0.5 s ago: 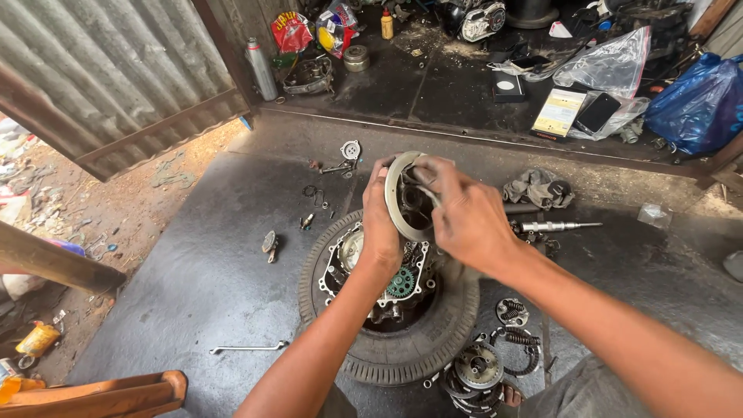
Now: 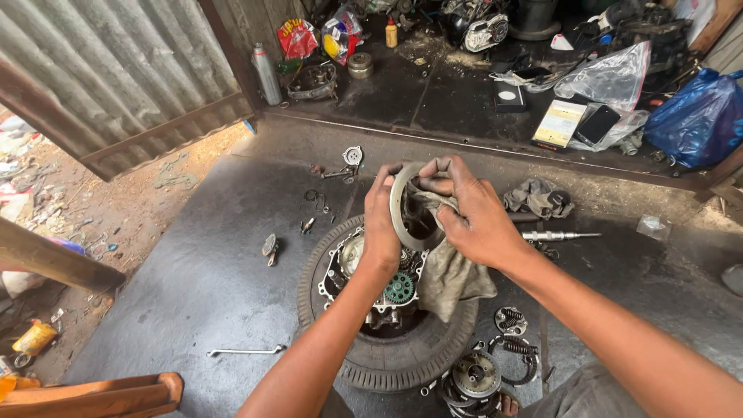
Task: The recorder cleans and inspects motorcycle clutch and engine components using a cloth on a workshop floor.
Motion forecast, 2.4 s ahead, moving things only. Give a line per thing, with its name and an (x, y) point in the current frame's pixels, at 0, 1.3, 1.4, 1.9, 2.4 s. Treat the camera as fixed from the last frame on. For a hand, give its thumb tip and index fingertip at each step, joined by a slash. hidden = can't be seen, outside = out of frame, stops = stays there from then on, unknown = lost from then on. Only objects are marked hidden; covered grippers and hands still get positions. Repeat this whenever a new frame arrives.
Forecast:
grey-beige cleaning cloth: (449, 269) (471, 268) (465, 266) (433, 270) (457, 260)
right hand: (442, 207)/(431, 172) (455, 208)/(428, 186) (442, 219)/(417, 192) (430, 194)/(441, 183) (439, 208)/(423, 190)

